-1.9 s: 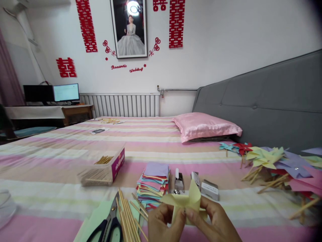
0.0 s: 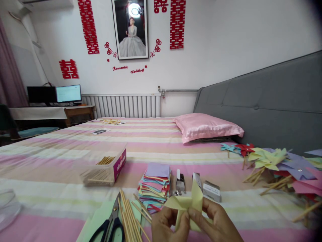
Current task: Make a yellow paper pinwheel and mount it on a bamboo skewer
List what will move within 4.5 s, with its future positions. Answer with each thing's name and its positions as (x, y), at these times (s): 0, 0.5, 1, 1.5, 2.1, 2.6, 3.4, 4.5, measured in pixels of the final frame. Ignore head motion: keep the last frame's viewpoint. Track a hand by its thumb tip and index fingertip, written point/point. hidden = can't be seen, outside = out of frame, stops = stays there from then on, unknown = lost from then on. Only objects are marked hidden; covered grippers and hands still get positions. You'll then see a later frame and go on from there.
yellow paper pinwheel: (188, 205) (189, 205) (193, 203) (197, 202) (196, 202) (200, 202) (192, 229) (192, 230)
bamboo skewer: (162, 224) hidden hidden hidden hidden (165, 207) (176, 218) (180, 222)
left hand: (188, 211)/(189, 214) (189, 211)/(189, 220) (185, 208)/(185, 214) (158, 231)/(171, 231) (159, 227)/(164, 231) (169, 205)/(174, 203) (179, 218)/(183, 216) (168, 236)/(179, 218)
right hand: (188, 208)/(181, 200) (189, 206)/(184, 203) (190, 206)/(186, 204) (195, 200)/(193, 202) (194, 201)/(194, 204) (200, 201)/(193, 198) (193, 225)/(195, 226) (195, 230)/(199, 227)

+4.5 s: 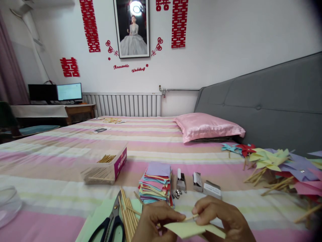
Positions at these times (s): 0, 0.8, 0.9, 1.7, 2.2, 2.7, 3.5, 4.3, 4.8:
left hand: (169, 235)/(180, 217) (172, 232)/(180, 215) (174, 230)/(183, 221) (177, 227)/(183, 216) (176, 227)/(182, 217) (175, 230)/(186, 220) (182, 228)/(184, 218) (178, 228)/(184, 218) (175, 231)/(184, 219)
right hand: (196, 229)/(201, 227) (195, 231)/(201, 227) (196, 229)/(200, 227) (200, 235)/(201, 227) (199, 235)/(202, 228) (199, 233)/(203, 228) (197, 236)/(202, 226) (199, 235)/(203, 229) (200, 234)/(202, 228)

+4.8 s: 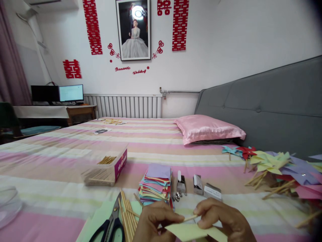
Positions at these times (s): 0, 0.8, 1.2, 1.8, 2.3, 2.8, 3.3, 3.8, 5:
yellow paper pinwheel: (194, 232) (195, 230) (201, 207) (180, 180) (184, 182) (185, 180) (193, 191) (187, 183) (187, 183)
bamboo skewer: (183, 220) (183, 220) (183, 220) (175, 204) (179, 206) (177, 203) (180, 210) (176, 204) (177, 204)
left hand: (175, 234)/(184, 222) (183, 235)/(190, 229) (184, 219)/(185, 213) (180, 208)/(182, 219) (184, 212)/(185, 220) (181, 209)/(183, 216) (179, 213)/(182, 225) (178, 206)/(180, 217) (180, 207)/(182, 217)
right hand: (200, 237)/(202, 231) (207, 236)/(203, 229) (198, 208)/(200, 206) (200, 200)/(196, 191) (195, 202)/(197, 215) (207, 190)/(204, 184) (217, 185)/(212, 176) (210, 188)/(199, 188) (208, 192)/(200, 186)

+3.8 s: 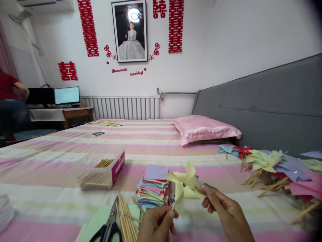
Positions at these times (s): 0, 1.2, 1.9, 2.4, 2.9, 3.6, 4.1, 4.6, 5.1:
yellow paper pinwheel: (184, 185) (184, 185) (197, 197) (198, 199) (190, 191) (180, 178) (171, 201) (171, 236) outside
bamboo skewer: (174, 206) (174, 206) (182, 217) (184, 221) (180, 214) (177, 206) (171, 234) outside outside
left hand: (175, 208)/(178, 219) (177, 209)/(180, 219) (185, 221)/outside (189, 224)/outside (182, 217)/(184, 230) (181, 212)/(185, 213) outside/(175, 237) outside outside
right hand: (206, 189)/(196, 189) (205, 193)/(197, 187) (198, 197)/(197, 198) (198, 198)/(194, 192) (210, 191)/(208, 179) (211, 195)/(212, 190) (211, 230)/(208, 222) outside outside

